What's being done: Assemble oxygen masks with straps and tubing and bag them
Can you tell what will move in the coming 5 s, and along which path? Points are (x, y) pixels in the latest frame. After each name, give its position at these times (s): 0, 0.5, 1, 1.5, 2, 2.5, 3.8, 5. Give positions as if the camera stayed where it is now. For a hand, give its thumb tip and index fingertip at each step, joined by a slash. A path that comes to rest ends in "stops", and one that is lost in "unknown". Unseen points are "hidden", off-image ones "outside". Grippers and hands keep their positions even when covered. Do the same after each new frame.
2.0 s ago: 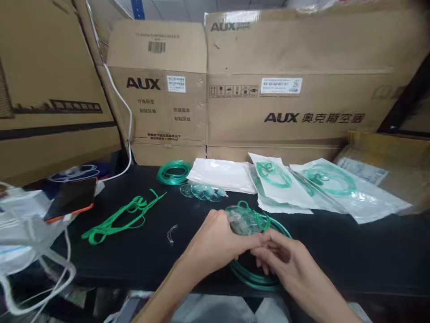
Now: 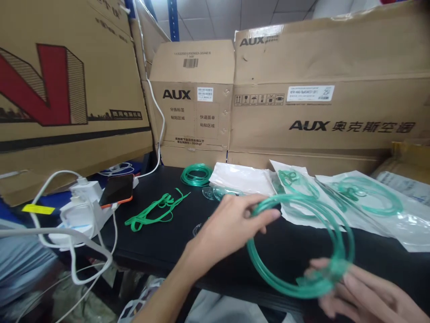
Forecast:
coiled green oxygen tubing: (300, 245) (197, 154) (196, 169) stops
clear oxygen mask: (230, 218) (230, 218) (230, 218) (230, 218) (243, 217) (253, 210) (274, 219) (326, 235)
green elastic strap: (221, 221) (221, 221) (221, 221) (221, 221) (244, 222) hidden (267, 233) (269, 231)
left hand: (278, 210)/(273, 218) (189, 148)/(187, 154) (190, 163)/(187, 164) (217, 193)/(214, 190) (254, 231)/(243, 218) (255, 197)/(249, 220) (262, 227)/(259, 228) (271, 224)/(265, 230)

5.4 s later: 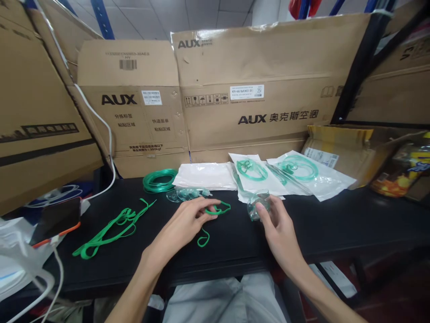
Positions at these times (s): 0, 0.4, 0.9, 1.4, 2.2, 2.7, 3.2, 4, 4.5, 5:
clear oxygen mask: (258, 206) (255, 208) (253, 210) (252, 211) (232, 215) (236, 221) (242, 216) (240, 216) (244, 219) (238, 221)
green elastic strap: (212, 218) (213, 214) (209, 204) (124, 223) (120, 228) stops
metal nose clip: hidden hidden hidden hidden (224, 217) (229, 220) (235, 213) (235, 211) (236, 214) (231, 219)
left hand: (215, 212)/(222, 205) (214, 214)/(212, 196) (205, 196)/(205, 198) (132, 204)/(129, 196) (225, 214)/(230, 223) (229, 218)/(235, 220) (237, 220)/(237, 220) (236, 216)/(239, 220) (237, 220)/(237, 219) (233, 227)/(235, 213)
right hand: (259, 203)/(261, 200) (253, 208)/(254, 204) (251, 211)/(254, 206) (249, 213)/(252, 207) (232, 218)/(230, 210) (233, 219)/(232, 210) (238, 214)/(236, 206) (241, 216)/(236, 205) (240, 216)/(235, 209) (236, 215)/(235, 213)

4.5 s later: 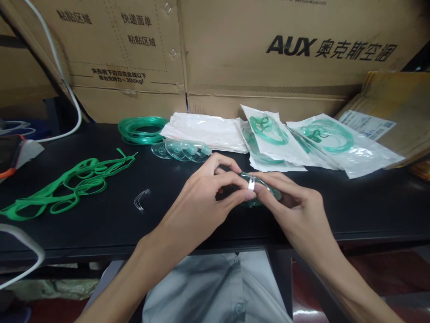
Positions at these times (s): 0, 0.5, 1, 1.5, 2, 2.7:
clear oxygen mask: (259, 190) (249, 192) (246, 189) (242, 189) (242, 189) (223, 146)
metal nose clip: (251, 184) (242, 189) (233, 188) (165, 196) (143, 197) (136, 203)
left hand: (251, 191)/(250, 190) (242, 200)/(249, 181) (240, 196)/(242, 179) (173, 203)/(171, 195) (149, 208)/(157, 187) (178, 149)/(184, 140)
right hand: (255, 186)/(247, 176) (251, 184)/(247, 181) (247, 188)/(245, 178) (244, 189)/(244, 180) (244, 190)/(244, 181) (218, 149)/(213, 136)

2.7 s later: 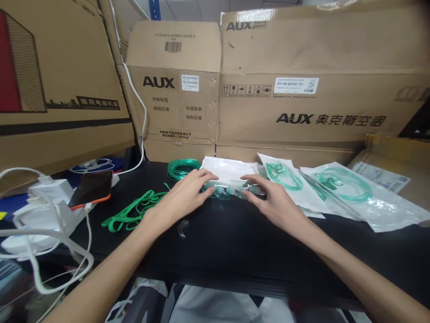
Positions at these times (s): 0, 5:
coiled green oxygen tubing: (284, 176) (318, 209)
right hand: (244, 192)/(240, 181) (339, 217)/(342, 226)

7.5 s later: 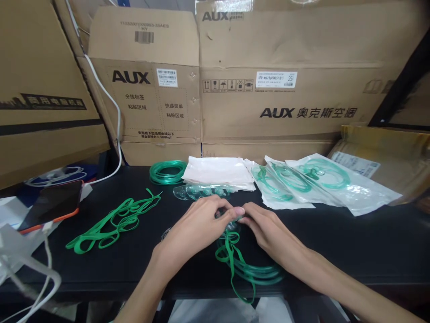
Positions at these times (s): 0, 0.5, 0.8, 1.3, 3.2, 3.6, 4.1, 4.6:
coiled green oxygen tubing: (254, 253) (250, 251) (249, 251) (249, 248) (285, 239) (286, 235) (281, 235) (279, 225)
clear oxygen mask: (230, 221) (228, 224) (230, 228) (226, 229) (195, 218) stops
green elastic strap: (235, 262) (237, 271) (237, 277) (228, 280) (233, 263) stops
left hand: (241, 208)/(236, 217) (235, 222)/(234, 229) (223, 233)/(231, 234) (225, 226)/(221, 235) (261, 211)/(252, 196) (274, 228)/(259, 188) (260, 211)/(262, 206) (236, 204)/(233, 215)
right hand: (247, 219)/(243, 226) (245, 224)/(237, 231) (244, 226)/(237, 235) (250, 222)/(241, 234) (321, 247)/(292, 230) (307, 219)/(300, 185) (299, 218)/(279, 190) (301, 214)/(284, 188)

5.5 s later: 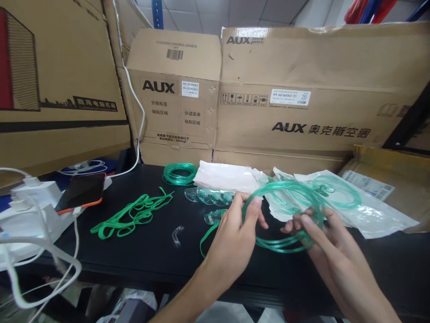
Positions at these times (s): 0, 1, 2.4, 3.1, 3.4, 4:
coiled green oxygen tubing: (283, 216) (194, 156) (182, 170) stops
clear oxygen mask: (215, 217) (215, 217) (229, 217) (266, 224) (272, 227) (289, 227)
green elastic strap: (207, 239) (207, 239) (227, 244) (259, 239) (257, 236) (254, 228)
left hand: (258, 200)/(262, 215) (177, 147)/(181, 150) (221, 219)/(224, 213) (262, 230)/(266, 234) (269, 247)/(266, 250) (238, 213)/(235, 218)
right hand: (303, 218)/(302, 215) (279, 203)/(263, 191) (254, 220)/(246, 218) (269, 232)/(268, 220) (268, 236)/(267, 221) (288, 230)/(289, 229)

